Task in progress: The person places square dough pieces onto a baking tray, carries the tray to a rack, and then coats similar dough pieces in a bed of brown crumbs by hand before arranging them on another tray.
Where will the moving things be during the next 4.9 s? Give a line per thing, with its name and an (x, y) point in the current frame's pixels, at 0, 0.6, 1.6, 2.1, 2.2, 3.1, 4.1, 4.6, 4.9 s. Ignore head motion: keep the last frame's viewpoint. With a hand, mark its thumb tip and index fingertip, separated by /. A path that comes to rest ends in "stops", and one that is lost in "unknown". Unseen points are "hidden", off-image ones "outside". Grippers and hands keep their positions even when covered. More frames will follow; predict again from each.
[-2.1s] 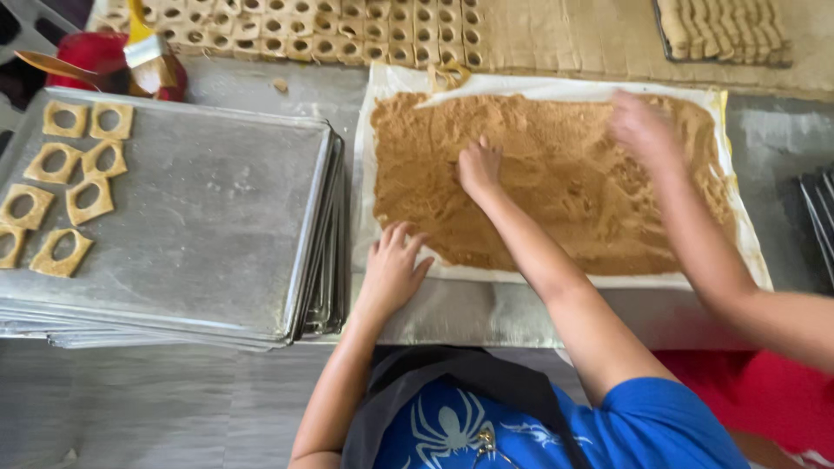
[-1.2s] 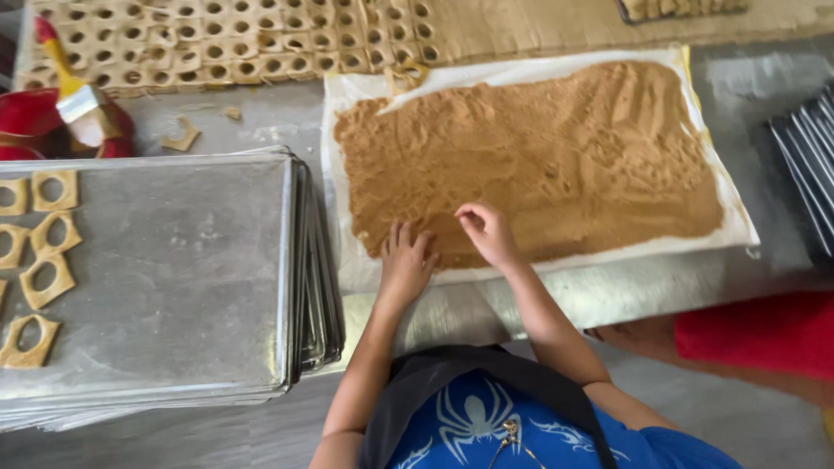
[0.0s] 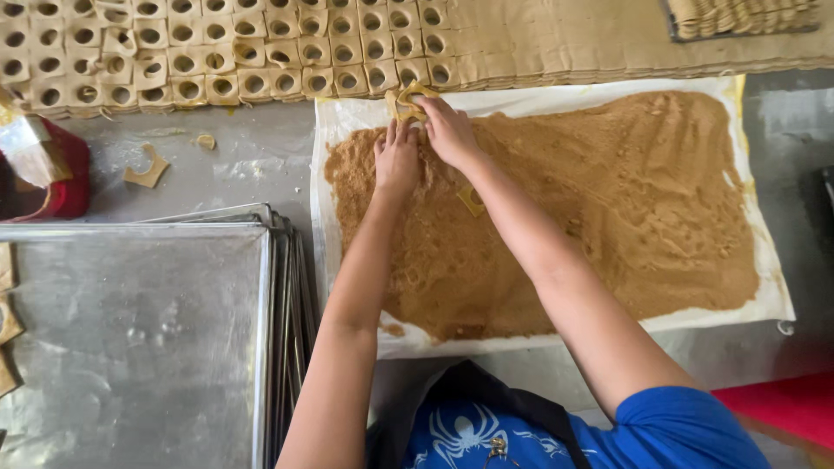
left hand: (414, 154)/(413, 127) (414, 187)/(412, 179) (420, 243)/(417, 241) (431, 189)/(427, 184) (443, 200)/(441, 188) (454, 161)/(469, 134) (402, 191)/(405, 165) (434, 220)/(435, 191) (431, 202)/(425, 177)
right hand: (431, 122)/(422, 104) (438, 159)/(440, 154) (471, 238)/(472, 233) (479, 175)/(477, 163) (480, 181)/(474, 167) (487, 217)/(491, 203) (516, 185)/(522, 163) (504, 179)/(509, 166) (491, 199)/(504, 173)

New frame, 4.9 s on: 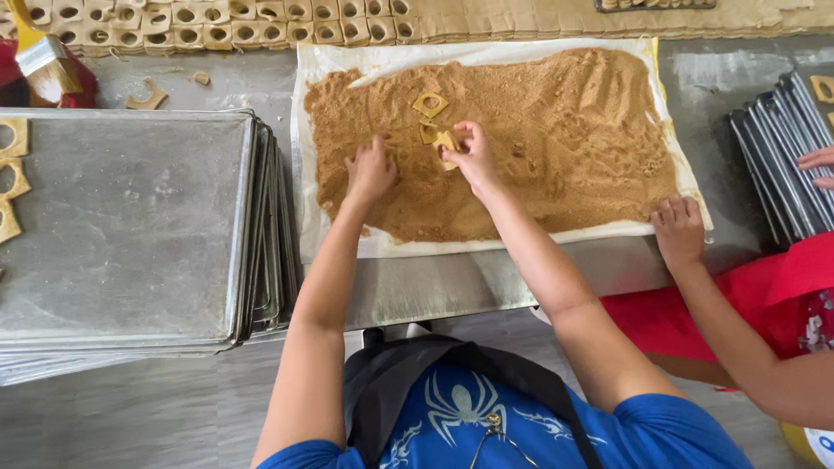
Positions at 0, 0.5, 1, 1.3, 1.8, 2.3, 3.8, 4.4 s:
pale square dough piece with hole: hidden hidden (80, 132) (99, 132) (114, 126) (94, 105) (107, 122) (47, 129)
square dough piece with hole: hidden hidden (150, 135) (130, 118) (95, 118) stops
square dough piece with hole: hidden hidden hidden hidden (171, 150) (142, 148) (136, 157) (91, 166)
square dough piece with hole: hidden hidden hidden hidden hidden (101, 163) (33, 176) (33, 176)
square dough piece with hole: hidden hidden hidden hidden hidden (95, 178) (83, 210) (83, 210)
left hand: (391, 159)/(385, 136) (390, 130)/(397, 104) (90, 130)/(95, 89) (100, 128)/(114, 100) (107, 120)/(102, 108) (112, 148)/(116, 140) (128, 143)/(134, 129) (340, 166)/(347, 152)
right hand: (443, 152)/(453, 129) (418, 135)/(433, 100) (191, 118)/(163, 101) (164, 106)/(152, 93) (177, 145)/(177, 131) (163, 180)/(162, 164) (164, 183)/(162, 146) (373, 181)/(374, 160)

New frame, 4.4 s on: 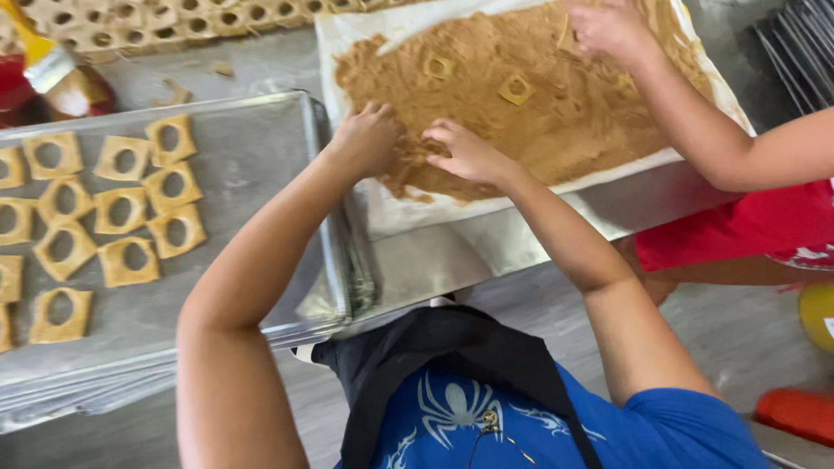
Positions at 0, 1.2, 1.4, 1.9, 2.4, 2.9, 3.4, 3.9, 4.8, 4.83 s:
square dough piece with hole: hidden hidden hidden (241, 172) (131, 298) (121, 311) stops
square dough piece with hole: hidden hidden hidden (305, 154) (166, 273) (172, 300) stops
left hand: (390, 151)/(393, 137) (423, 146)/(418, 137) (425, 150)/(426, 132) (249, 168)/(253, 144) (160, 292)/(156, 273) (168, 238)/(161, 219) (156, 171)/(146, 154) (372, 108)/(377, 98) (420, 75)/(417, 56) (423, 85)/(423, 63)
right hand: (426, 161)/(421, 140) (468, 148)/(470, 135) (463, 135)/(466, 130) (325, 144)/(319, 137) (218, 249)/(204, 236) (232, 250)/(209, 230) (207, 197)/(189, 163) (437, 106)/(433, 96) (499, 127)/(495, 111) (498, 125)/(494, 111)

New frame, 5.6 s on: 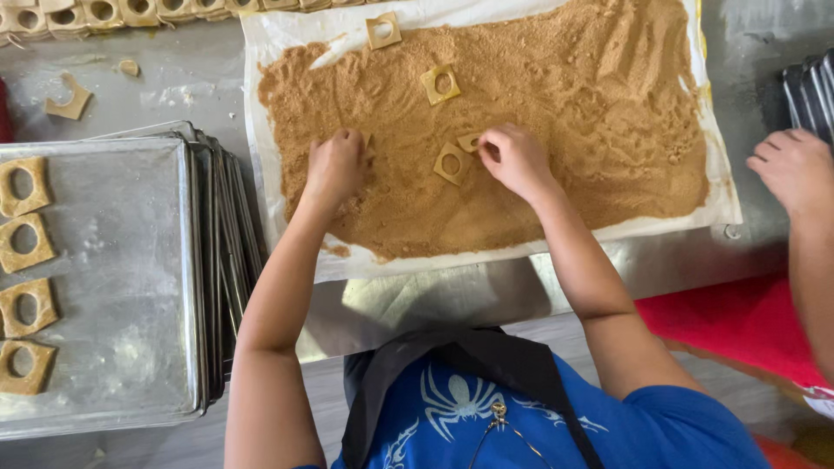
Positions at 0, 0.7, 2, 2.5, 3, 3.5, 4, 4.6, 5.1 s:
square dough piece with hole: hidden hidden hidden hidden hidden hidden hidden (96, 145) (104, 168)
square dough piece with hole: hidden hidden hidden hidden hidden hidden hidden (231, 133) (159, 131)
left hand: (361, 158)/(361, 147) (379, 162)/(372, 154) (345, 149)/(338, 139) (349, 137)/(346, 120) (358, 170)/(353, 149) (352, 138)/(349, 116) (352, 139)/(356, 111) (95, 143)/(86, 116) (104, 163)/(94, 145)
right hand: (479, 159)/(480, 154) (460, 141)/(462, 132) (404, 29)/(404, 7) (409, 144)/(394, 129) (422, 109)/(404, 94) (429, 97)/(435, 68) (427, 142)/(409, 106) (236, 125)/(222, 110) (197, 145)/(179, 129)

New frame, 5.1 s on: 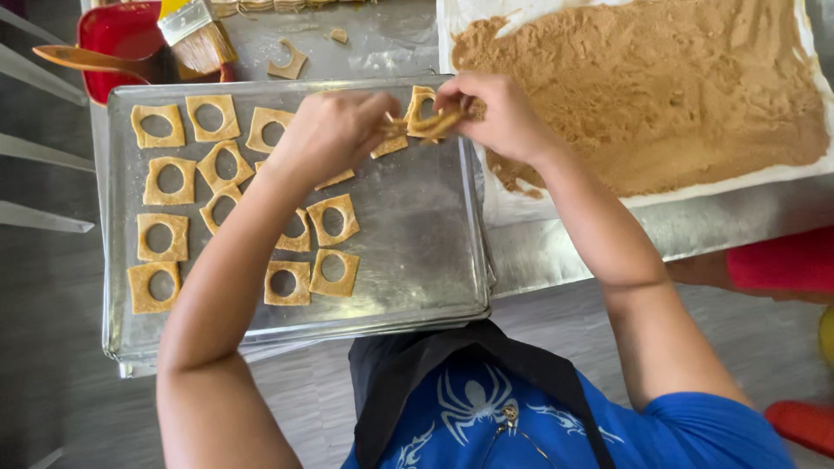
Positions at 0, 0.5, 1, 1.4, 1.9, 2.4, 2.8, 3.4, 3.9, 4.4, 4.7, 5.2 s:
metal baking tray: (289, 212) (289, 212) (289, 212) (289, 212) (289, 212) (289, 212) (289, 212) (289, 212) (289, 212) (289, 212) (289, 212) (330, 192)
square dough piece with hole: (388, 141) (411, 133) stops
square dough piece with hole: (425, 112) (426, 109) (432, 106) (458, 116) stops
square dough piece with hole: hidden (384, 205) (385, 228) stops
square dough piece with hole: hidden (438, 196) (437, 213) stops
square dough piece with hole: hidden hidden hidden (398, 188) (421, 272) stops
square dough piece with hole: hidden hidden hidden hidden hidden hidden hidden (577, 81) (583, 115) (602, 123) (557, 224) (497, 273)
left hand: (386, 137)/(383, 122) (382, 200)/(386, 188) (394, 150)/(391, 133) (367, 219)/(361, 199) (386, 188)/(386, 141) (420, 166)/(419, 133) (538, 214)/(545, 177) (527, 225)/(529, 207) (559, 226)/(552, 209) (539, 224)/(534, 207) (439, 228)/(432, 208) (183, 306)/(169, 299)
right hand: (444, 125)/(437, 111) (447, 198)/(446, 178) (441, 105)/(455, 92) (415, 198)/(424, 188) (426, 212)/(421, 185) (472, 223)/(465, 203) (555, 208)/(550, 187) (563, 143)/(559, 131) (579, 103)/(582, 95) (579, 123)/(582, 120) (527, 206)/(529, 197) (511, 232)/(517, 222)

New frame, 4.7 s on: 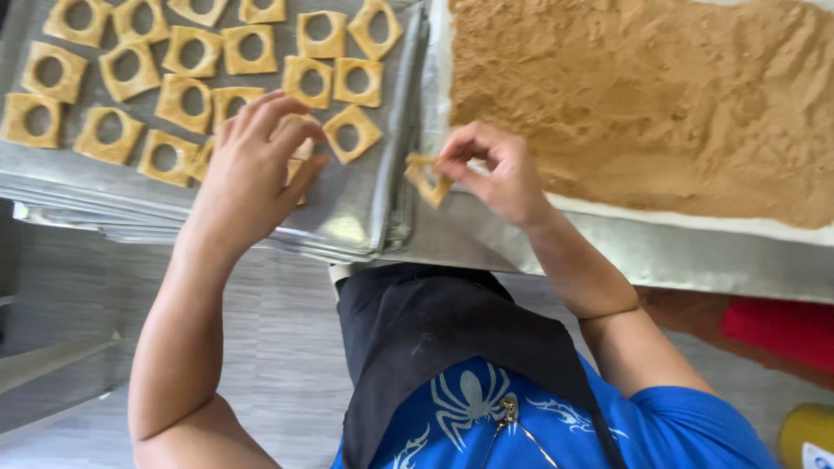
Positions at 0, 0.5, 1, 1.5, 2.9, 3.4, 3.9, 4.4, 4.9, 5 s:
metal baking tray: (202, 91) (229, 93) (258, 101) (264, 105) (293, 102) (301, 102) (328, 115) (320, 147) (273, 194) (257, 227)
square dough piece with hole: (429, 177) (327, 214) stops
left hand: (325, 161)/(320, 135) (51, 187)/(36, 175) (59, 168)/(51, 166) (67, 156)/(58, 173) (184, 262)/(195, 275) (169, 273)/(187, 315) (173, 245)/(165, 238) (198, 267)/(188, 257) (193, 356)/(166, 343) (204, 409)/(169, 400)
right hand: (444, 163)/(449, 153) (428, 190)/(435, 180) (437, 187)/(451, 170) (441, 176)/(451, 169) (473, 180)/(475, 170) (476, 185)/(473, 177) (499, 219)/(497, 200) (503, 222)/(488, 165) (498, 203)/(457, 154) (478, 199)/(425, 157)

